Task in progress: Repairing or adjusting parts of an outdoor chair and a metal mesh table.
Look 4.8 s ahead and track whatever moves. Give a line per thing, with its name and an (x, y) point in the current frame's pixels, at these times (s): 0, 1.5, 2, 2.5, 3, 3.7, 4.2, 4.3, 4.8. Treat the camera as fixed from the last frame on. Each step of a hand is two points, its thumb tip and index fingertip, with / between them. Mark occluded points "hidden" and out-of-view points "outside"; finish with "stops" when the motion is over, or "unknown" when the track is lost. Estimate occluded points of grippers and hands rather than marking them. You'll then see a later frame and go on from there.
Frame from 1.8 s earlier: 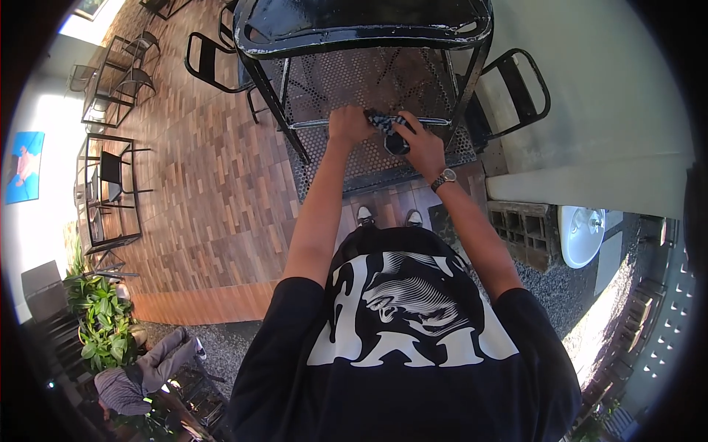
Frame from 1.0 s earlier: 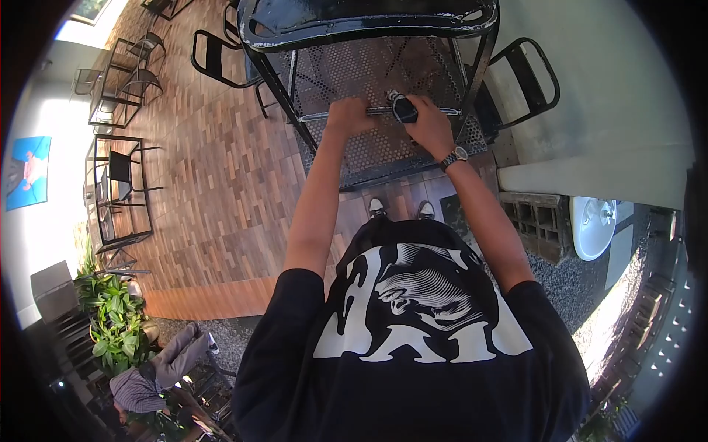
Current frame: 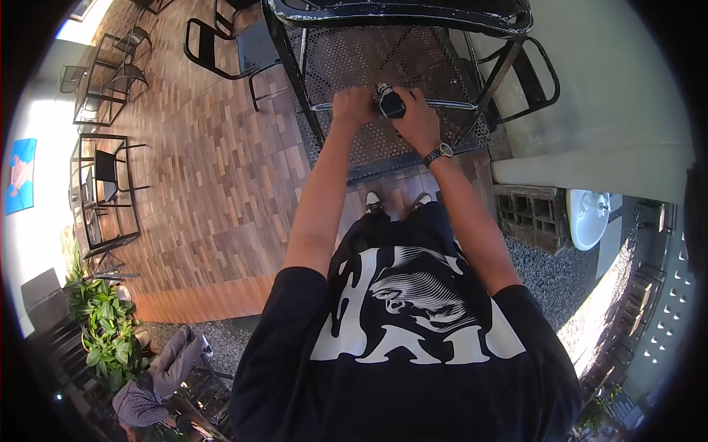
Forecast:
small black handheld tool: (391, 103) (403, 107) (405, 117) (405, 114) (402, 113) (389, 114) (389, 109) (397, 102) (384, 87)
left hand: (373, 111)/(362, 107) (377, 108)/(365, 104) (377, 112)/(364, 104) (376, 111)/(364, 104) (376, 109)/(366, 105) (377, 113)/(364, 106) (375, 110)/(365, 104) (375, 108)/(368, 103) (391, 94)/(380, 74)
right hand: (395, 115)/(397, 92) (408, 121)/(404, 95) (416, 122)/(405, 103) (416, 119)/(405, 103) (413, 118)/(404, 100) (402, 118)/(391, 102) (399, 119)/(393, 96) (397, 111)/(399, 87) (392, 79)/(385, 80)

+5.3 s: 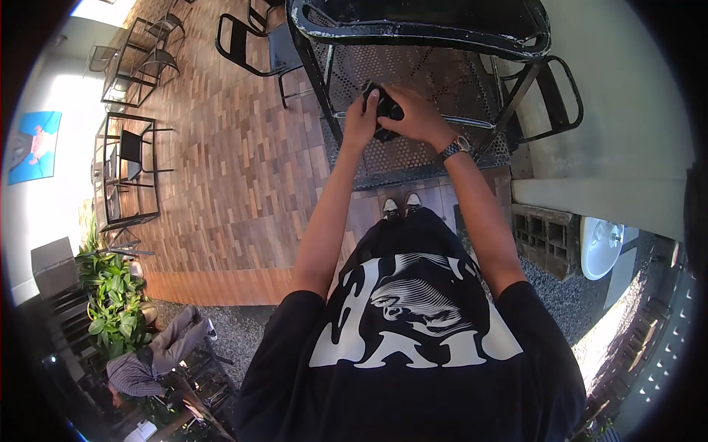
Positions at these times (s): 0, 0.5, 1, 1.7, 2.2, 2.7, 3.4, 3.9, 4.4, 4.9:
left hand: (376, 89)/(378, 102) (318, 95)/(309, 102) (337, 83)/(337, 99) (351, 80)/(350, 93) (342, 76)/(340, 94) (343, 78)/(342, 93) stops
right hand: (382, 121)/(384, 87) (379, 109)/(379, 88) (365, 103)/(371, 99) (369, 107)/(377, 103) (371, 103)/(381, 97) (380, 106)/(389, 100) (381, 107)/(390, 103) (382, 108)/(391, 103) (374, 108)/(383, 104) (374, 109)/(383, 106)

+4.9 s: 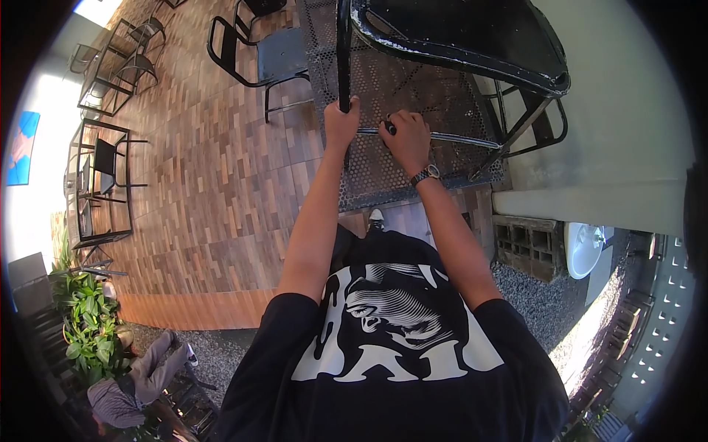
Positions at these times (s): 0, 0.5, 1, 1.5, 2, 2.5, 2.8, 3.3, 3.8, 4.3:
small black handheld tool: (391, 127) (392, 127) (391, 127) (392, 127) (391, 128) (389, 128) (375, 131) (370, 129) stops
left hand: (356, 97)/(351, 113) (358, 96)/(354, 112) (357, 96)/(353, 111) (358, 96)/(354, 113) (357, 97)/(353, 112) (356, 97)/(352, 112) (355, 97)/(351, 113) (355, 98)/(351, 114) (355, 96)/(354, 112) (340, 93)/(353, 113)
right hand: (383, 126)/(392, 123) (384, 126)/(392, 122) (384, 126)/(392, 122) (384, 126)/(392, 122) (384, 126)/(392, 122) (381, 126)/(389, 123) (371, 135)/(376, 125) (369, 145)/(365, 131) (369, 147)/(363, 139) (370, 147)/(361, 141)

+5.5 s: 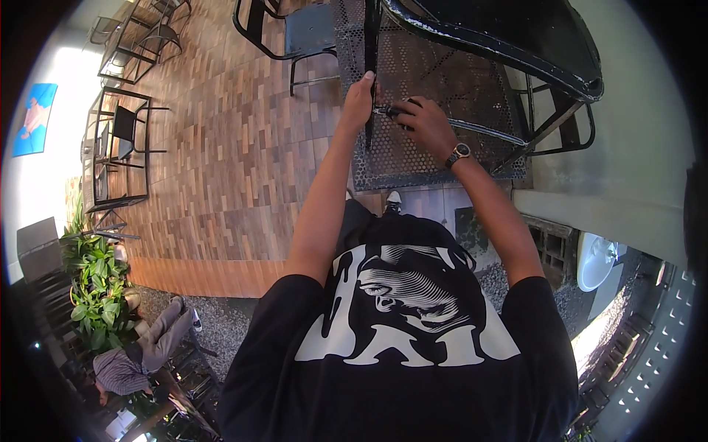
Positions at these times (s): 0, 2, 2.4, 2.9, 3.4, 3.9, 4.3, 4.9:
right hand: (402, 129)/(398, 120) (396, 117)/(398, 110) (395, 118)/(394, 108) (390, 118)/(392, 109) (391, 120)/(389, 109) (397, 125)/(393, 115) (392, 125)/(388, 114) (399, 125)/(391, 114)

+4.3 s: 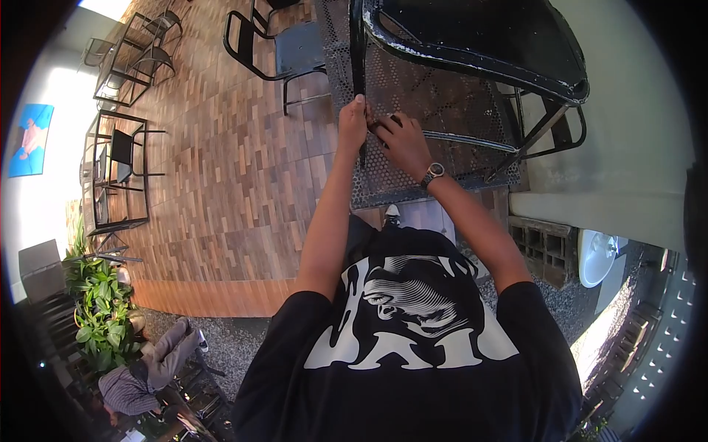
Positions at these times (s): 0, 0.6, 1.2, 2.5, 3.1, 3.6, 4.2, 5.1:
small black handheld tool: (386, 125) (389, 126) (404, 127) (424, 126) (422, 129) (425, 132) (439, 131) (447, 132)
left hand: (357, 93)/(366, 114) (357, 93)/(367, 114) (352, 93)/(365, 113) (357, 101)/(360, 109) (406, 137)/(398, 129) stops
right hand: (385, 142)/(379, 131) (391, 141)/(383, 130) (397, 136)/(395, 125) (414, 131)/(417, 124) (417, 126)/(424, 121) (421, 128)/(428, 127) (437, 128)/(441, 124) (443, 129)/(448, 124)

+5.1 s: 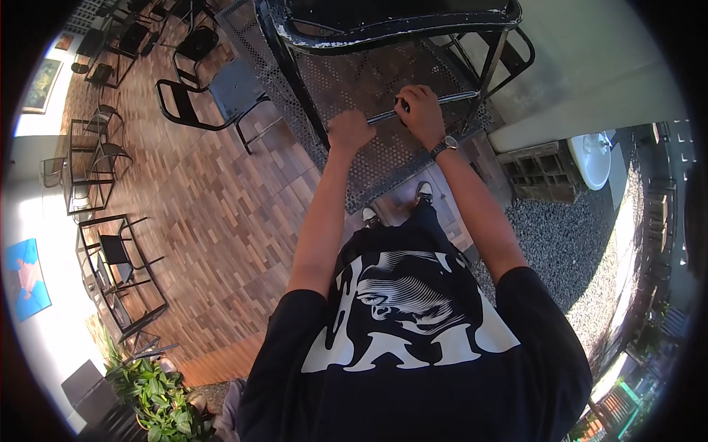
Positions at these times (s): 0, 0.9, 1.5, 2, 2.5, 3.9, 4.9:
small black handheld tool: (404, 105) (414, 106) (421, 109) (412, 108) (406, 107) (425, 98) (422, 98)
left hand: (368, 127)/(356, 125) (368, 127)/(356, 126) (406, 125)/(382, 119) (394, 116)/(382, 117) (390, 118)/(378, 119) (384, 117)/(368, 119) (388, 118)/(372, 120)
right hand: (400, 104)/(401, 98) (408, 104)/(410, 98) (416, 110)/(416, 103) (409, 108)/(409, 100) (405, 108)/(402, 103) (427, 114)/(421, 111) (421, 99)/(420, 96)

